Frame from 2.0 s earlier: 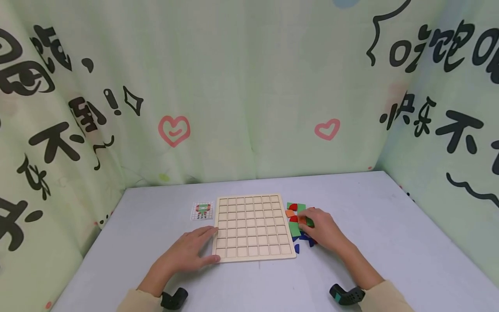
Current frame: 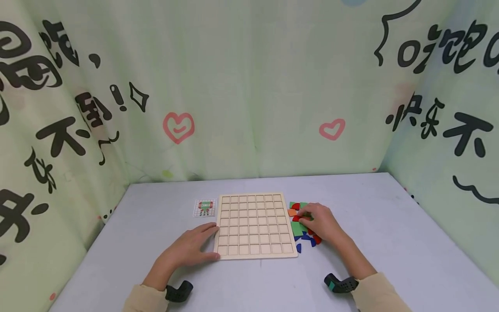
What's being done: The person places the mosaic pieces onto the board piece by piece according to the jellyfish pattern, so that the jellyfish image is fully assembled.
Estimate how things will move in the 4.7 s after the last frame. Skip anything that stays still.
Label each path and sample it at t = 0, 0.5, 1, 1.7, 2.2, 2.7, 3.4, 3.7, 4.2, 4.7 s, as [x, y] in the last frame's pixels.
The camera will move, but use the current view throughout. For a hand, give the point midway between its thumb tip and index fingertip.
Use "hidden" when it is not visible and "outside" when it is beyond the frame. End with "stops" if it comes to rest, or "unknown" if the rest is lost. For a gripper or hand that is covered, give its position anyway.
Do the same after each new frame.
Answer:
red quarter-circle mosaic piece: [296, 218] [296, 219] [297, 218] [297, 218] [287, 215] [280, 214] [267, 213] [264, 213] [260, 213] [255, 213]
right hand: [304, 216] [303, 216] [303, 216] [303, 216] [294, 214] [287, 213] [276, 212] [273, 212] [268, 212] [264, 211]

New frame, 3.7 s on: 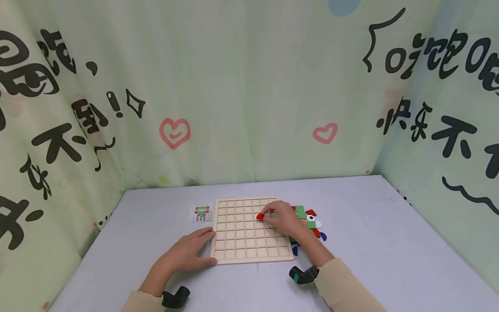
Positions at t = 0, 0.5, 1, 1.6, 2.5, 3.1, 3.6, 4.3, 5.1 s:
red quarter-circle mosaic piece: [260, 217] [256, 216] [251, 216] [246, 216] [241, 213] [236, 212] [233, 212] stops
right hand: [269, 215] [264, 215] [260, 215] [254, 214] [250, 212] [246, 211] stops

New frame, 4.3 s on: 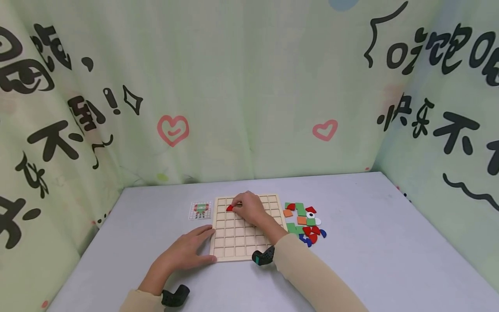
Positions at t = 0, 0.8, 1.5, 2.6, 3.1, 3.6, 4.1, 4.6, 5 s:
right hand: [240, 206] [244, 205] [252, 206] [274, 210] [287, 214] [297, 222] [298, 231] [298, 231] [295, 228]

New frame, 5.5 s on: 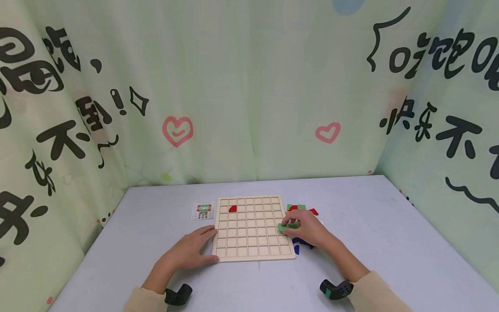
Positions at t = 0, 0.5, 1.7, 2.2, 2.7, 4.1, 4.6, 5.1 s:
green square mosaic piece: [281, 228] [277, 227] [266, 223] [262, 221] [258, 218] [246, 213] [244, 212] [243, 211]
right hand: [288, 228] [283, 226] [273, 221] [269, 219] [264, 218] [253, 212] stops

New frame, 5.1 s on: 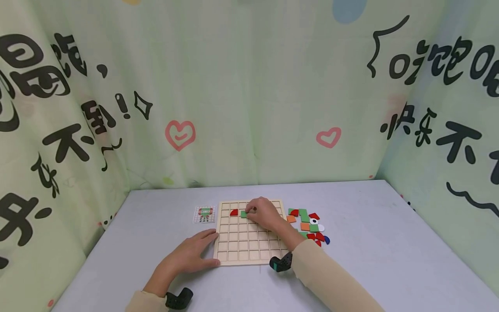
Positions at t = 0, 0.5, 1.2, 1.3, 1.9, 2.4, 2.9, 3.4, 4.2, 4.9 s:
right hand: [252, 212] [250, 211] [252, 212] [254, 211] [263, 213] [271, 213] [281, 213] [294, 212] [308, 216] [309, 217]

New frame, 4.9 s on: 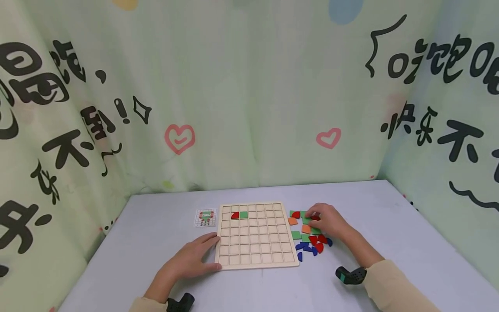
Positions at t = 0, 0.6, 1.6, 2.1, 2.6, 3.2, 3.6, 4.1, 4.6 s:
green square mosaic piece: [306, 221] [306, 220] [295, 218] [287, 219] [282, 219] [278, 218] [272, 218] [267, 218] [262, 217]
right hand: [311, 219] [311, 219] [300, 217] [293, 217] [288, 216] [284, 215] [279, 216] [274, 216] [270, 216]

